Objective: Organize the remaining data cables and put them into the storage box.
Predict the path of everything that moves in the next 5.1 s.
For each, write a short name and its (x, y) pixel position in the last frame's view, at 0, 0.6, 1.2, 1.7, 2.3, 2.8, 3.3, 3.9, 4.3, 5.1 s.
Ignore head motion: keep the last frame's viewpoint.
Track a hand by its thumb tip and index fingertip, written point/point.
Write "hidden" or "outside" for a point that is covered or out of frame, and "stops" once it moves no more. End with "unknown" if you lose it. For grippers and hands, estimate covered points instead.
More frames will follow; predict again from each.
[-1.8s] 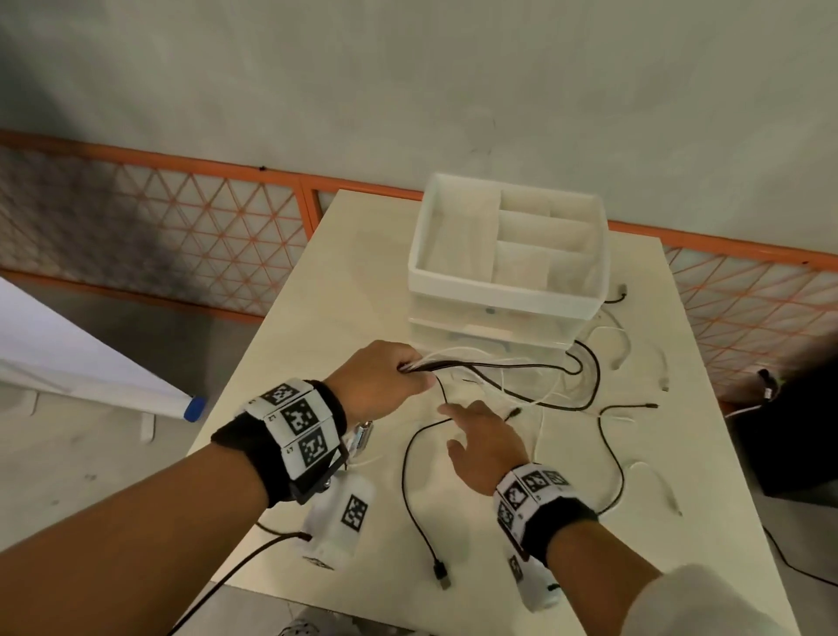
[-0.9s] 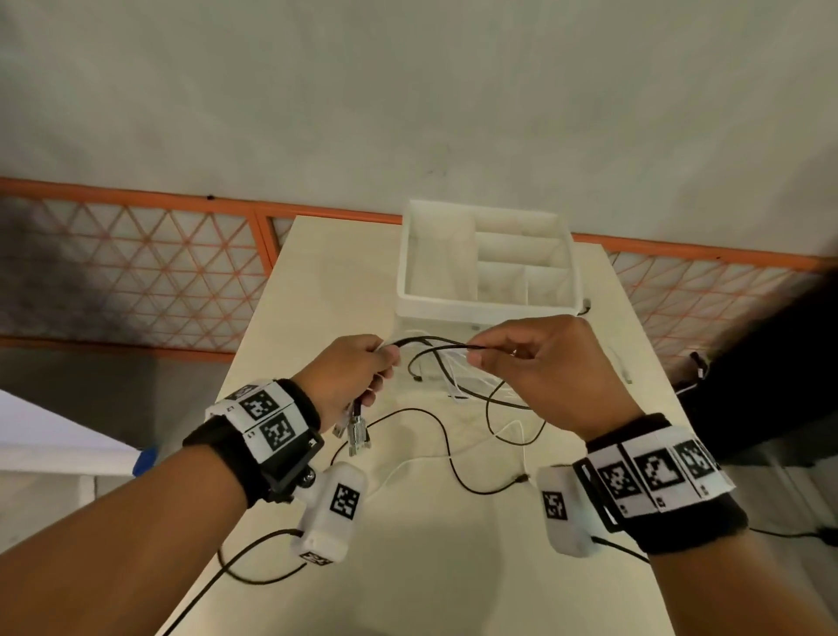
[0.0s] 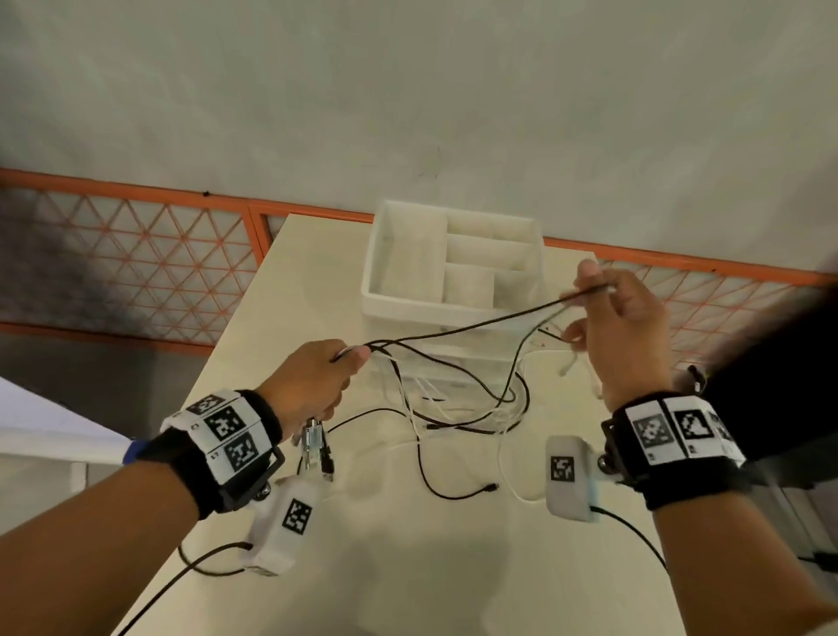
bundle of black and white data cables: (439, 357) (438, 365) (436, 370) (437, 380) (387, 389) (367, 393) (406, 380) (432, 357) (465, 378) (444, 412)
left hand: (366, 347)/(345, 371) (373, 342)/(341, 362) (367, 355)/(353, 372) (424, 362)/(423, 394) (340, 399)/(344, 412) (328, 396)/(326, 409) (360, 371)/(355, 388) (377, 341)/(361, 351) (401, 369)/(371, 389) (414, 390)/(387, 429)
right hand: (582, 268)/(570, 292) (578, 344)/(568, 322) (575, 276)/(584, 286) (404, 409)/(429, 338) (442, 432)/(443, 396) (376, 447)/(379, 452) (497, 324)/(498, 346) (568, 381)/(576, 416) (639, 266)/(611, 255) (469, 456)/(498, 465)

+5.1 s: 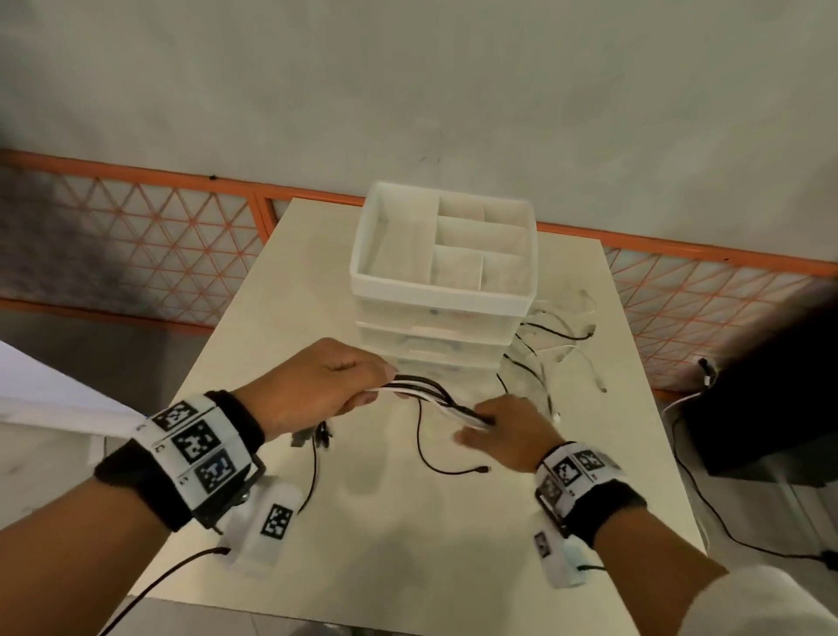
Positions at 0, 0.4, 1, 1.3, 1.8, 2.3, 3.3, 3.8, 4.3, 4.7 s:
bundle of black and white data cables: (426, 391) (404, 411) (400, 391) (384, 379) (382, 392) (383, 390) (394, 357) (391, 380) (412, 388) (434, 289)
black USB cable: (419, 426) (419, 426) (419, 426) (419, 426) (419, 426) (314, 469) (377, 460) (383, 466) (360, 462) hidden
left hand: (391, 366)/(364, 403) (350, 396)/(363, 403) (386, 398)/(397, 392) (352, 313)/(393, 362) (383, 358)/(364, 387) (232, 459)/(222, 448) (386, 380)/(392, 393) (368, 314)/(396, 353) (436, 317)/(426, 354) (384, 200)/(366, 262)
right hand: (452, 435)/(480, 445) (459, 420)/(461, 367) (388, 400)/(387, 396) (401, 377)/(386, 359) (358, 414)/(379, 407) (374, 400)/(380, 421) (384, 364)/(384, 384) (388, 397)/(384, 411) (398, 397)/(396, 400) (501, 410)/(501, 404)

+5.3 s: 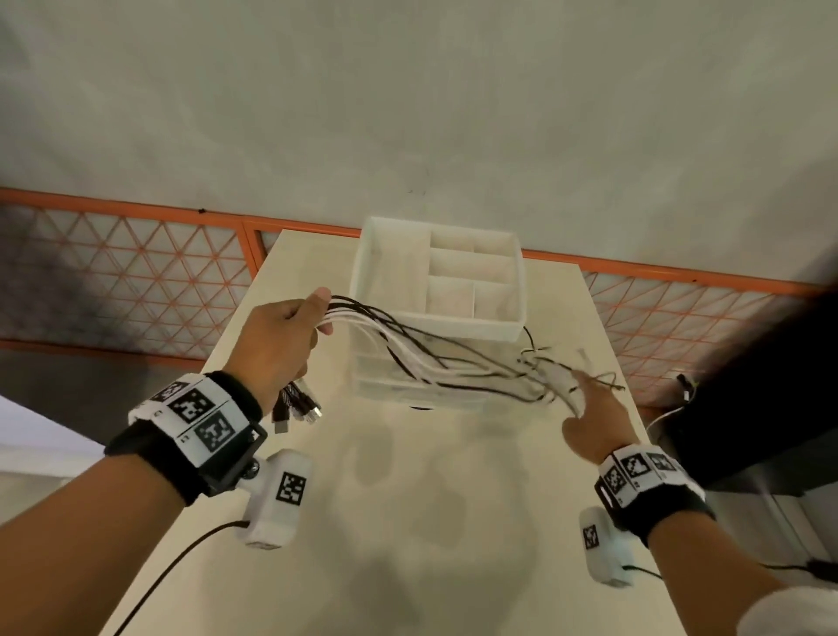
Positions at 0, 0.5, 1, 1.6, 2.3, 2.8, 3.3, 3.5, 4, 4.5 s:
bundle of black and white data cables: (412, 351) (411, 347) (416, 323) (409, 345) (424, 362) (446, 294) (423, 304) (414, 304) (410, 324) (395, 320)
left hand: (321, 285)/(328, 331) (378, 303)/(369, 348) (313, 246)/(312, 294) (396, 314)/(396, 343) (333, 373)/(355, 418) (422, 243)/(417, 298) (351, 243)/(352, 295) (376, 239)/(356, 300) (352, 270)/(357, 313) (370, 246)/(354, 305)
right hand: (570, 421)/(568, 374) (424, 375)/(431, 370) (542, 450)/(538, 427) (397, 361)/(401, 310) (502, 328)/(490, 316) (484, 360)/(510, 374) (506, 358)/(531, 371) (477, 402)/(491, 434) (544, 363)/(529, 351) (500, 426)/(506, 367)

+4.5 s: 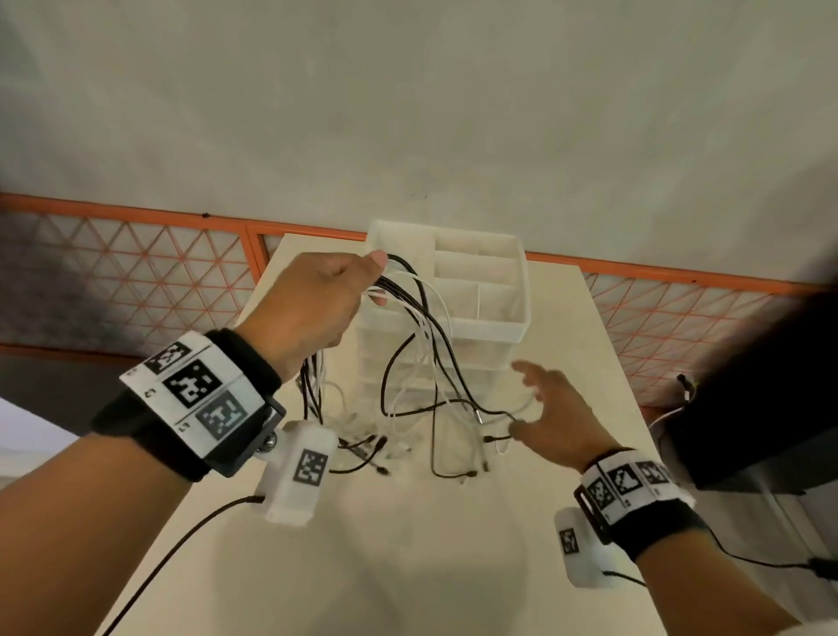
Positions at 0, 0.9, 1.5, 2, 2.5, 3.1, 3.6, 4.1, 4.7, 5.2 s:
bundle of black and white data cables: (406, 321) (472, 343) (449, 369) (456, 385) (433, 371) (432, 386) (432, 386) (452, 385) (448, 364) (431, 349)
left hand: (381, 250)/(365, 307) (379, 366)/(364, 418) (359, 347)/(364, 371) (459, 381)/(470, 386) (440, 382)/(444, 362) (423, 347)/(423, 369) (414, 349)/(404, 360) (458, 336)/(458, 387) (426, 328)/(405, 379) (380, 285)/(358, 328)
right hand: (506, 426)/(512, 368) (567, 269)/(574, 284) (547, 404)/(550, 389) (439, 405)/(412, 329) (446, 367)/(426, 346) (429, 371)/(429, 352) (436, 397)/(443, 386) (428, 388)/(427, 365) (494, 384)/(485, 371) (509, 469)/(489, 448)

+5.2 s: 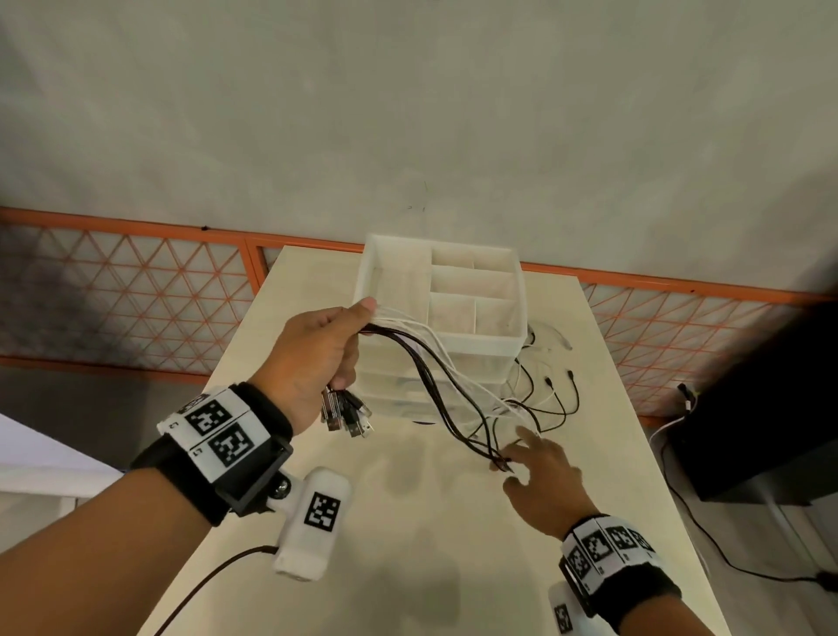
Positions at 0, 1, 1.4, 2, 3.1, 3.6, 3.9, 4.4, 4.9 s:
bundle of black and white data cables: (426, 367) (429, 358) (423, 353) (407, 413) (348, 358) (403, 375) (390, 379) (353, 336) (319, 304)
left hand: (374, 303)/(352, 347) (401, 331)/(399, 366) (427, 317)/(435, 383) (430, 422)/(421, 431) (383, 297)/(387, 330) (393, 401)/(398, 403) (425, 332)/(417, 380) (375, 310)/(381, 312) (349, 274)/(350, 264)
right hand: (507, 485)/(487, 464) (441, 371)/(458, 400) (442, 369)/(422, 360) (429, 368)/(397, 343) (422, 424)/(457, 459) (473, 378)/(492, 394) (438, 369)/(428, 347) (421, 418)/(414, 410) (465, 485)/(461, 434)

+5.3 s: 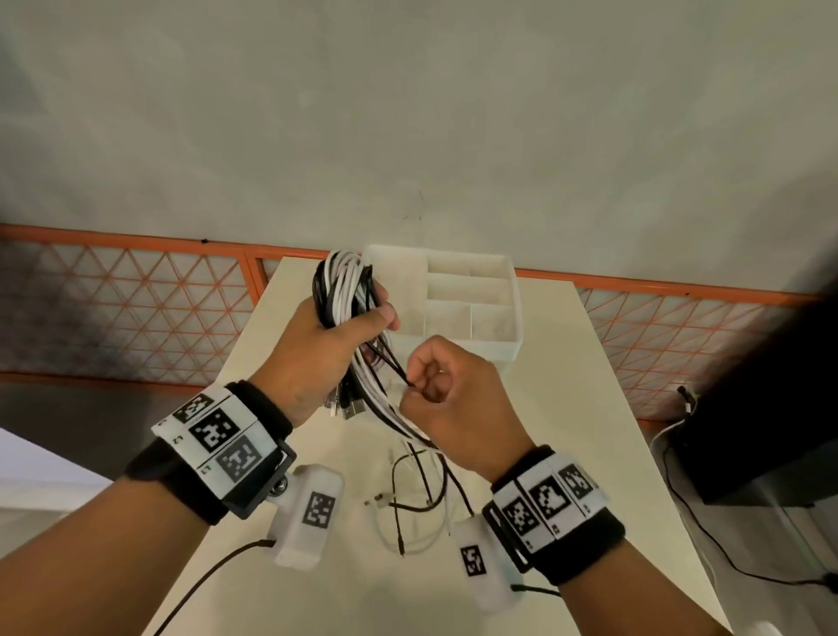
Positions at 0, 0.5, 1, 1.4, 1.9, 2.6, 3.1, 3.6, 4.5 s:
bundle of black and white data cables: (354, 334) (327, 328) (385, 367) (380, 369) (389, 381) (358, 336) (393, 412) (392, 390) (402, 418)
left hand: (387, 309)/(391, 301) (353, 294)/(354, 282) (421, 377)/(433, 354) (412, 372)/(430, 366) (423, 385)/(445, 375) (381, 303)/(393, 307) (434, 393)/(419, 411) (427, 378)/(420, 381) (439, 437)/(425, 432)
right hand: (401, 397)/(409, 384) (457, 455)/(462, 450) (404, 340)/(377, 268) (401, 320)/(387, 287) (409, 332)/(391, 295) (371, 451)/(391, 455) (469, 406)/(476, 423) (448, 449)/(430, 410) (428, 427)/(443, 431)

